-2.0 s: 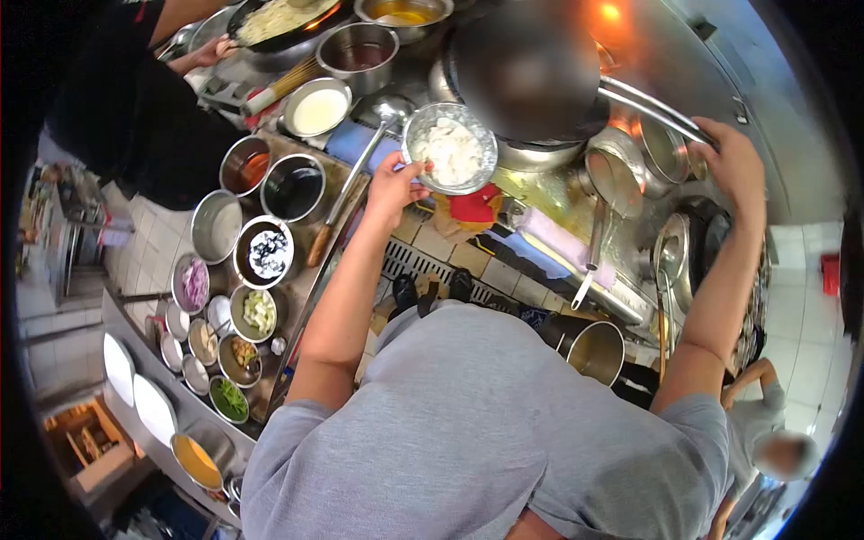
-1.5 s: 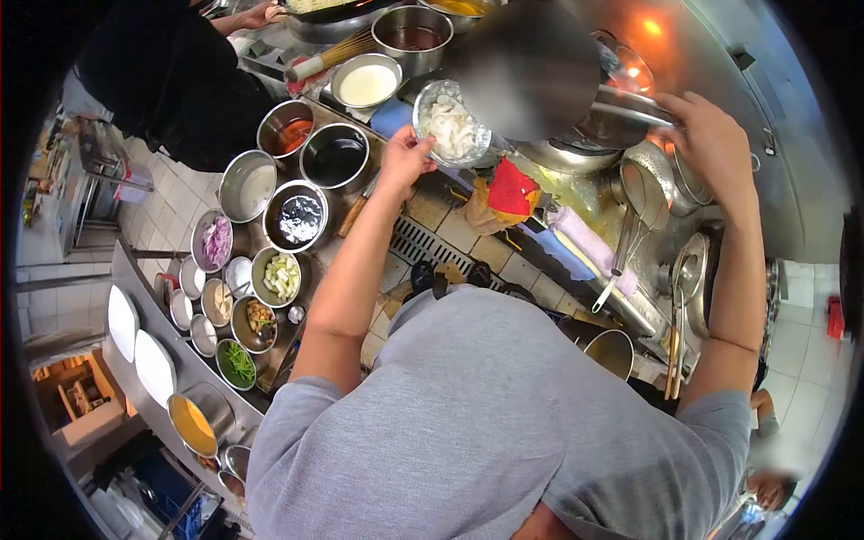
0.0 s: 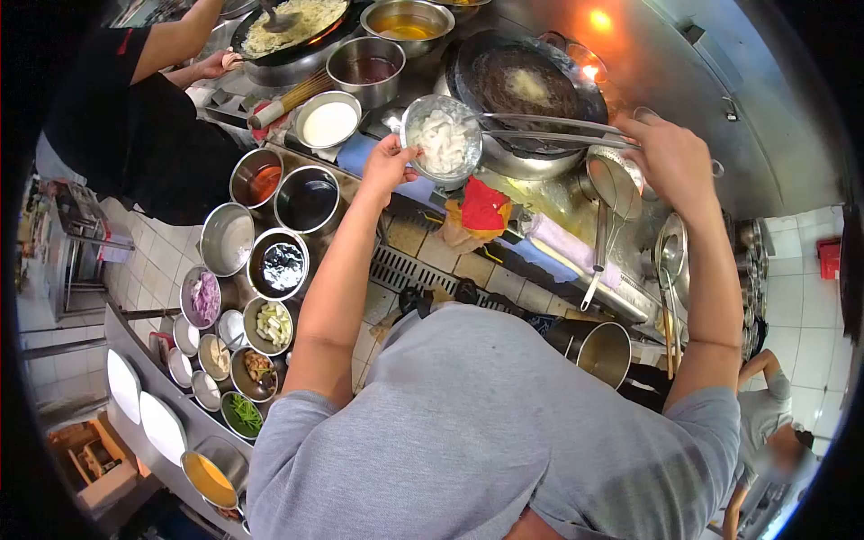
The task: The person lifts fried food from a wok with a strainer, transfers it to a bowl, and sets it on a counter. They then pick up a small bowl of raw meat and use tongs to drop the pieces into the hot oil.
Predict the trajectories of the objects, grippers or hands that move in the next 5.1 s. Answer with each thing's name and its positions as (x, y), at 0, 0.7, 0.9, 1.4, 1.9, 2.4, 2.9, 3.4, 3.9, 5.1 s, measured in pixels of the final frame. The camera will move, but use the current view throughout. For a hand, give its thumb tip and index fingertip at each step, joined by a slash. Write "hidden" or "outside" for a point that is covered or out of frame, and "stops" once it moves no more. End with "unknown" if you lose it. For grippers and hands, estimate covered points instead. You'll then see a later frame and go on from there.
small steel bowl: (441, 138) (439, 127) (445, 130) (449, 120) (455, 132) (479, 149) (487, 151) (438, 137) (430, 119) (466, 125)
long metal tongs: (567, 130) (589, 97) (545, 112) (634, 104) (602, 105) (654, 151) (641, 156) (593, 102) (568, 108) (569, 128)
battered raw meat pieces: (441, 142) (440, 133) (443, 137) (455, 131) (460, 141) (486, 155) (494, 157) (445, 146) (433, 129) (465, 136)
left hand: (418, 146)/(416, 146) (418, 131)/(416, 132) (423, 132)/(418, 135) (424, 125)/(421, 128) (433, 139)/(430, 138) (457, 158)/(453, 158) (471, 163)/(464, 163) (424, 149)/(416, 151) (418, 132)/(412, 138) (446, 134)/(437, 141)
right hand: (630, 150)/(624, 123) (634, 124)/(634, 104) (617, 127)/(610, 100) (705, 167)/(706, 142) (651, 134)/(649, 113) (715, 193)/(714, 167) (698, 197)/(697, 172) (640, 131)/(644, 119) (646, 150)/(645, 124) (634, 155)/(636, 130)

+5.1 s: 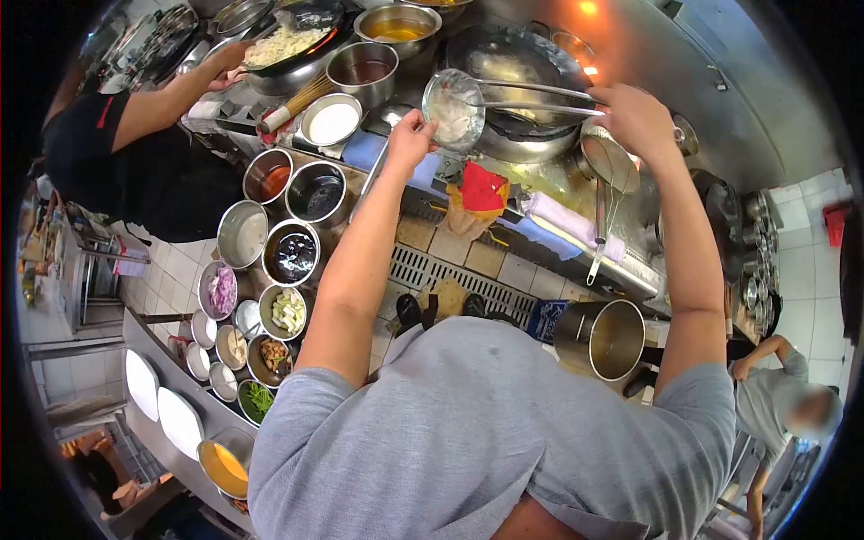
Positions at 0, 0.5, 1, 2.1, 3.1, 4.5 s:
small steel bowl: (454, 109) (453, 111) (459, 110) (425, 108) (438, 100) (446, 111)
long metal tongs: (543, 97) (544, 102) (545, 107) (546, 103) (555, 98) (602, 93)
battered raw meat pieces: (454, 119) (452, 118) (458, 120) (432, 121) (439, 115) (451, 120)
left hand: (437, 118)/(429, 126) (436, 123)/(429, 129) (443, 123)/(435, 129) (408, 115)/(405, 119) (423, 111)/(414, 117) (430, 120)/(427, 123)
right hand: (605, 114)/(605, 91) (601, 118)/(597, 98) (605, 124)/(602, 101) (623, 130)/(619, 104) (636, 132)/(636, 106) (648, 121)/(652, 110)

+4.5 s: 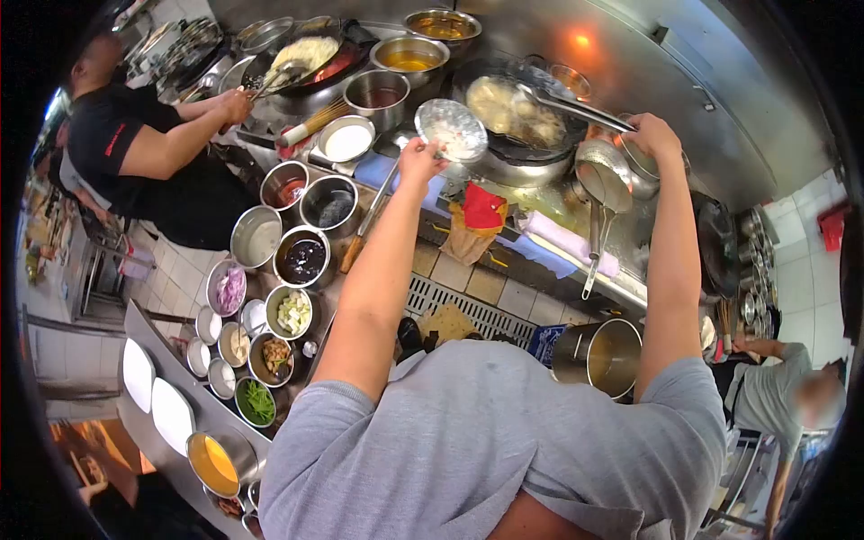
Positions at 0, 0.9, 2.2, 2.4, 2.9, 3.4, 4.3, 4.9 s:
small steel bowl: (451, 131) (426, 119) (413, 111) (433, 103) (435, 119) (429, 121) (451, 140) (434, 140)
long metal tongs: (587, 112) (560, 85) (512, 85) (496, 99) (577, 81) (566, 76) (595, 92) (514, 132)
battered raw meat pieces: (455, 139) (433, 131) (412, 122) (433, 114) (437, 128) (428, 132) (451, 153) (432, 151)
left hand: (436, 138)/(434, 141) (410, 124)/(408, 130) (395, 119)/(390, 127) (415, 113)/(412, 120) (417, 127)/(415, 130) (409, 132)/(407, 138) (432, 153)/(428, 159) (405, 147)/(400, 155)
right hand: (628, 134)/(632, 124) (615, 114)/(619, 98) (569, 101)/(571, 84) (551, 111)/(553, 92) (629, 114)/(632, 101) (615, 98)/(615, 79) (633, 109)/(635, 100) (580, 138)/(571, 108)

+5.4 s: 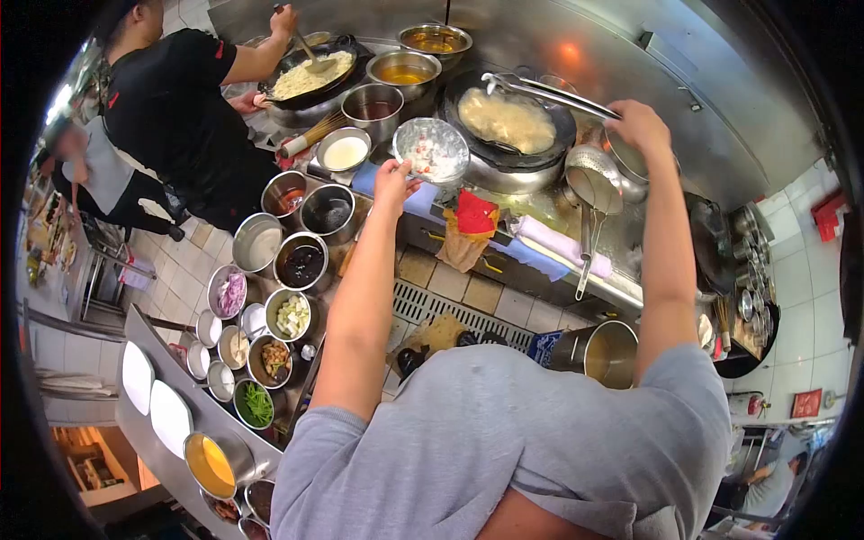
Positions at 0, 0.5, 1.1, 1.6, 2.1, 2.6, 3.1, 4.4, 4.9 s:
small steel bowl: (431, 151) (382, 154) (427, 145) (384, 166) (425, 148) (433, 154) (404, 159) (454, 167) (426, 341)
long metal tongs: (560, 96) (546, 76) (610, 115) (541, 60) (488, 132) (513, 146) (546, 84) (588, 110) (502, 234)
battered raw meat pieces: (432, 161) (395, 159) (436, 154) (394, 171) (437, 158) (438, 168) (407, 171) (509, 120) (509, 120)
left hand: (411, 155)/(408, 162) (354, 161)/(355, 168) (401, 154)/(401, 158) (358, 171)/(361, 176) (389, 144)/(388, 150) (402, 152)/(400, 157) (377, 165)/(379, 169) (426, 179)/(424, 188) (414, 370)/(411, 369)
right hand: (613, 121)/(612, 108) (573, 89)/(578, 69) (625, 125)/(621, 106) (576, 79)/(591, 72) (553, 140)/(543, 111) (580, 154)/(575, 132) (579, 97)/(588, 89) (630, 130)/(631, 119) (539, 285)/(524, 280)

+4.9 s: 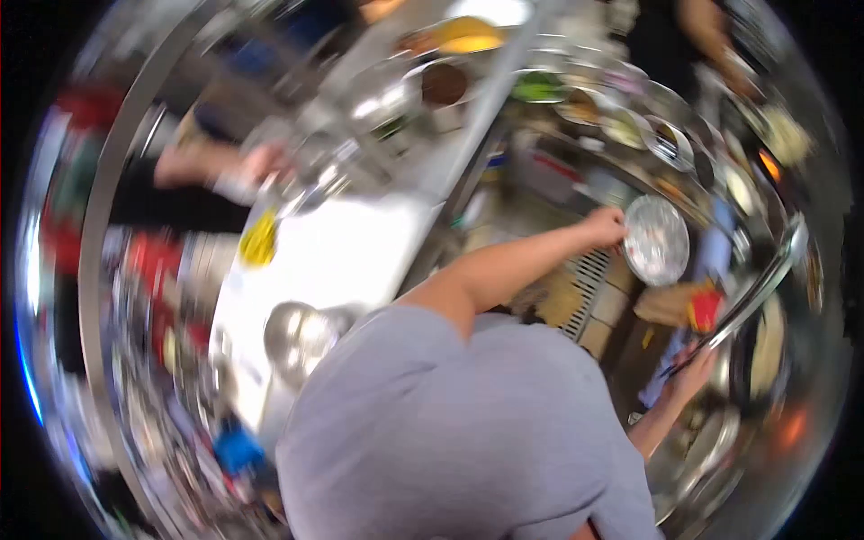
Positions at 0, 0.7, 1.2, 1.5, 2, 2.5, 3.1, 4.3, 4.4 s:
small steel bowl: (655, 240) (306, 257) hidden hidden hidden hidden hidden hidden hidden
long metal tongs: (749, 297) (589, 178) (628, 268) (690, 386) (703, 486) (749, 467) (520, 410) (504, 440) (508, 441)
left hand: (627, 229)/(625, 227) (266, 263)/(257, 256) (493, 269)/(503, 259) (575, 338)/(568, 327) (460, 255)/(462, 263) (532, 261)/(528, 260) (515, 281)/(512, 274) (516, 335)/(512, 324) (509, 324)/(505, 315)
right hand: (708, 342)/(707, 330) (564, 269)/(564, 258) (602, 362)/(620, 346) (654, 444)/(665, 443) (695, 506)/(693, 509) (729, 494)/(724, 491) (491, 422)/(482, 425) (469, 458)/(469, 465) (472, 457)/(475, 466)

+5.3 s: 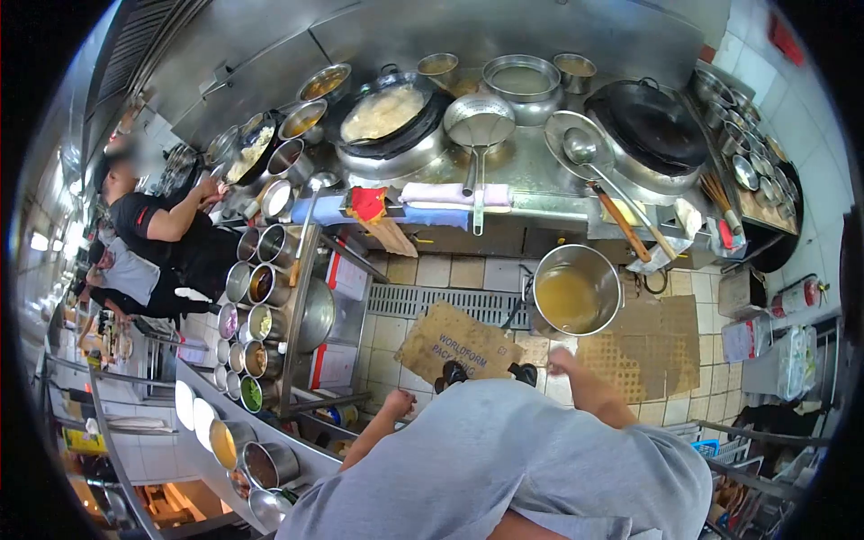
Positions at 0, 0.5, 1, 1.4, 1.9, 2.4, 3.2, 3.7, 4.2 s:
left hand: (415, 391)/(413, 394) (448, 350)/(444, 352) (494, 361)/(488, 361) (454, 371)/(446, 373) (448, 367)/(443, 368) (505, 344)/(503, 346) (616, 356)/(609, 359) (687, 316)/(681, 317) (694, 367)/(691, 362)
right hand: (546, 363)/(551, 363) (568, 444)/(570, 442) (599, 384)/(598, 392) (592, 385)/(593, 389) (597, 372)/(597, 380) (624, 388)/(620, 394) (734, 391)/(730, 391) (749, 358)/(744, 361) (766, 304)/(766, 304)

